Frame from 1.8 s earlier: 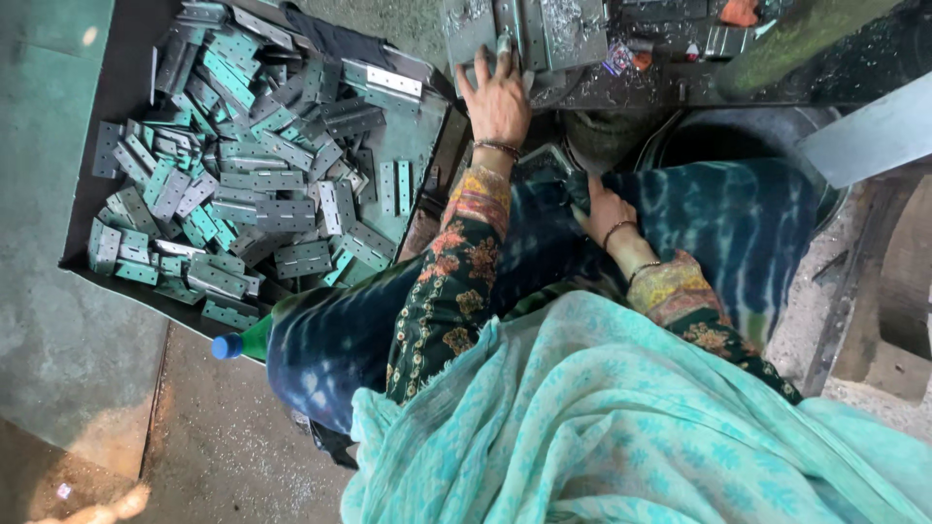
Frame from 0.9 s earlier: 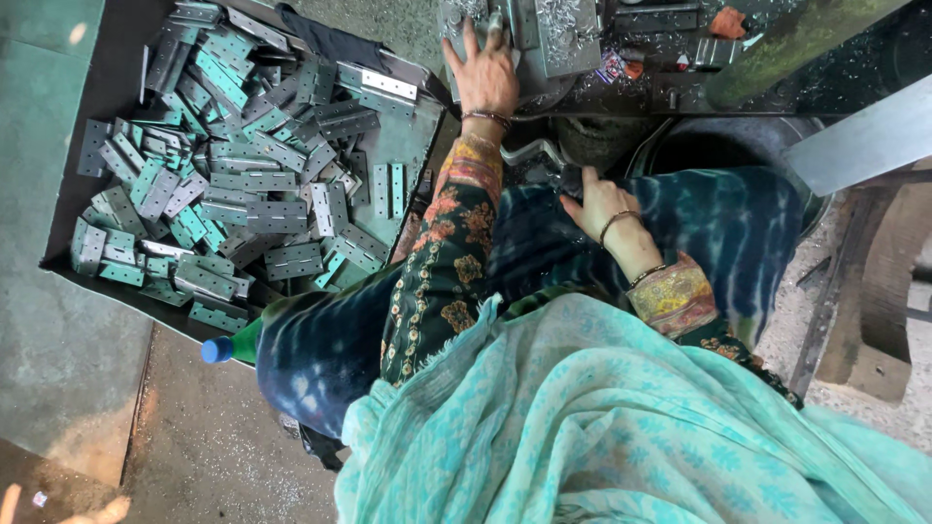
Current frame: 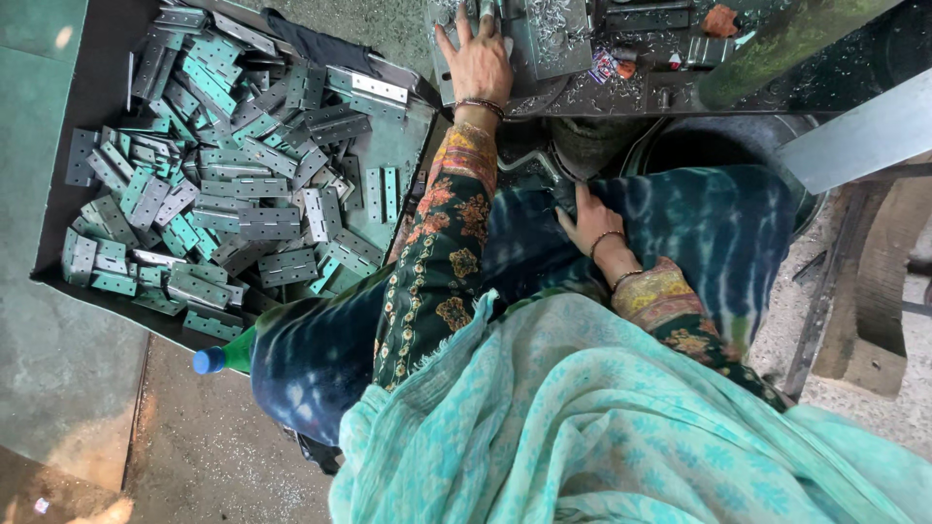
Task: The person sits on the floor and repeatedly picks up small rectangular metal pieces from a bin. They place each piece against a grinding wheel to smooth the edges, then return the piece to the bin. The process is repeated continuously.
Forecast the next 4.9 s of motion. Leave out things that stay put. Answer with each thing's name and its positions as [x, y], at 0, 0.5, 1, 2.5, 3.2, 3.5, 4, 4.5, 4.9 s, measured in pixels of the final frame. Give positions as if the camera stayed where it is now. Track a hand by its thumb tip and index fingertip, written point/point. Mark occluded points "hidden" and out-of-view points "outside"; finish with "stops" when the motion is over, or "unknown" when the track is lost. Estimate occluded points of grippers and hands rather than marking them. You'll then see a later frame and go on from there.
steel hinge with holes: [486, 17] [383, 100] hidden [376, 88] stops
steel hinge with holes: [382, 195] [382, 195] [374, 183] [489, 90] [491, 81] [490, 56] [489, 37] [486, 46] [487, 29]
left hand: [503, 41]/[495, 30] [424, 104]/[413, 93] [380, 187]/[367, 178] [504, 118]/[496, 94] [502, 93]/[499, 71] [496, 77]/[498, 51] [491, 59]/[491, 39] [493, 65]/[490, 46] [492, 49]/[489, 35]

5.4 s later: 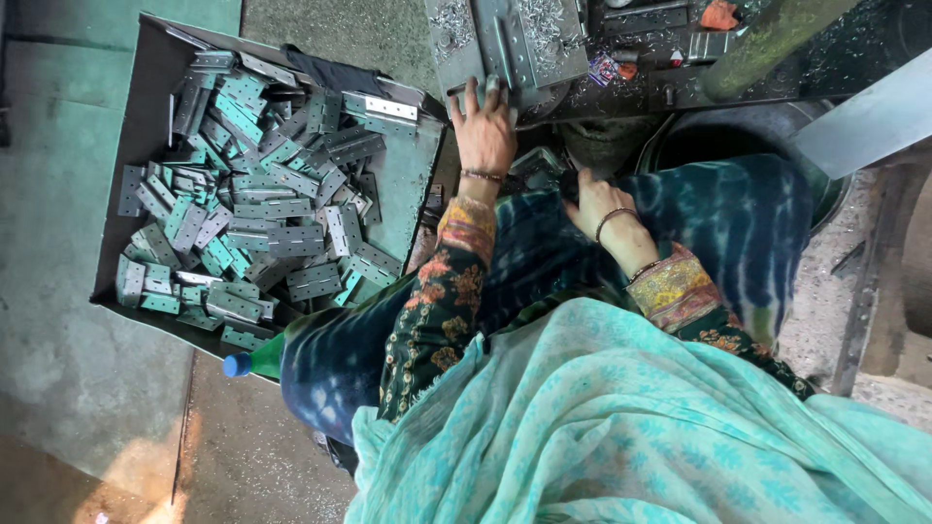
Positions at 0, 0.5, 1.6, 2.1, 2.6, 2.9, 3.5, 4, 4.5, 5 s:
steel hinge with holes: [495, 99] [500, 83] [496, 90] [500, 79] [494, 67] [497, 68] [497, 68] [497, 62] [497, 58] [492, 47]
left hand: [510, 111]/[501, 89] [499, 121]/[500, 105] [514, 104]/[500, 92] [516, 95]/[505, 73] [509, 89]/[499, 66] [512, 87]/[504, 61] [512, 79]/[502, 54] [509, 82]/[505, 57] [515, 72]/[505, 48] [506, 64]/[501, 39]
right hand: [563, 203]/[585, 178] [562, 205]/[584, 171] [546, 165]/[550, 137] [572, 214]/[593, 184] [574, 208]/[596, 167] [573, 205]/[597, 181] [571, 204]/[593, 177] [576, 208]/[596, 182] [575, 210]/[597, 172] [573, 207]/[594, 182]

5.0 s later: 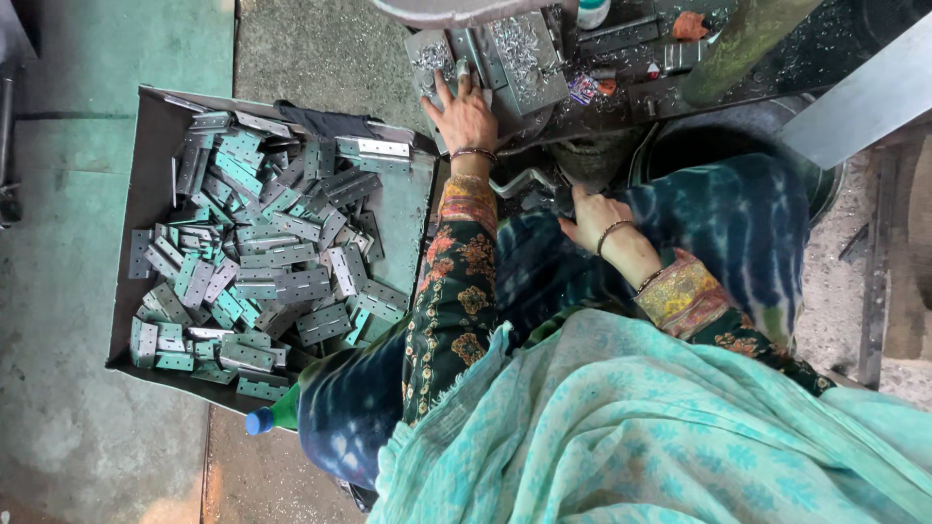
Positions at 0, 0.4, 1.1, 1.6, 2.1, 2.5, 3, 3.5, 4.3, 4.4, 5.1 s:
bent metal lever with dark grip: [545, 180] [554, 182] [552, 188] [537, 206] [526, 198] [528, 198] [536, 201] [540, 193] [549, 191] [552, 200] [556, 209]
steel hinge with holes: [469, 82] [471, 84] [472, 76] [427, 122] [387, 164] stops
steel hinge with holes: [382, 301] [382, 301] [382, 301] [382, 301] [372, 290] [365, 263] [490, 112] [493, 124] [480, 112] [480, 113] [473, 101]
left hand: [483, 96]/[475, 74] [489, 94]/[479, 74] [490, 84]/[479, 61] [385, 234]/[357, 230] [391, 285]/[369, 296] [381, 266]/[356, 272] [519, 152]/[506, 124] [501, 142]/[501, 116] [487, 135]/[483, 111] [488, 130]/[484, 101] [479, 117]/[478, 88]
right hand: [564, 223]/[582, 197] [569, 218]/[585, 192] [566, 228]/[584, 195] [559, 248]/[576, 218] [551, 241]/[568, 209] [551, 240]/[569, 208] [550, 236]/[571, 208] [557, 237]/[577, 210] [568, 238]/[587, 212] [570, 241]/[588, 214] [571, 246]/[587, 214]

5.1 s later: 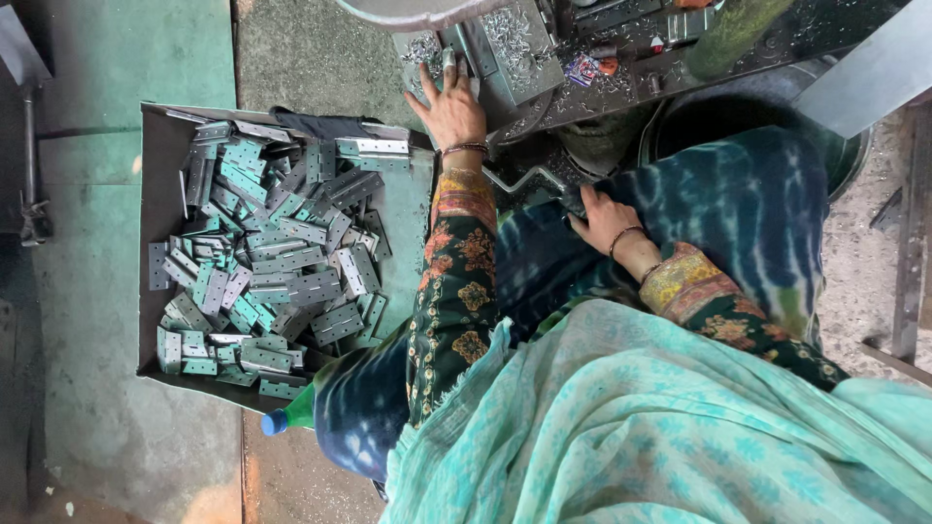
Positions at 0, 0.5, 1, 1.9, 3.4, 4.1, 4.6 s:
bent metal lever with dark grip: [552, 179] [545, 175] [550, 177] [537, 167] [546, 179] [552, 176] [545, 169]
steel hinge with holes: [457, 73] [461, 81] [457, 73] [474, 104] [476, 105] [468, 86] [474, 98]
left hand: [465, 89]/[462, 59] [472, 93]/[464, 69] [469, 81]/[458, 58] [476, 133]/[469, 114] [485, 117]/[476, 104] [478, 103]/[469, 76] [484, 109]/[474, 86]
right hand: [570, 216]/[584, 182] [566, 215]/[583, 186] [566, 213]/[582, 180] [553, 199]/[568, 163] [572, 229]/[577, 178] [569, 218]/[580, 177] [569, 213]/[583, 175]

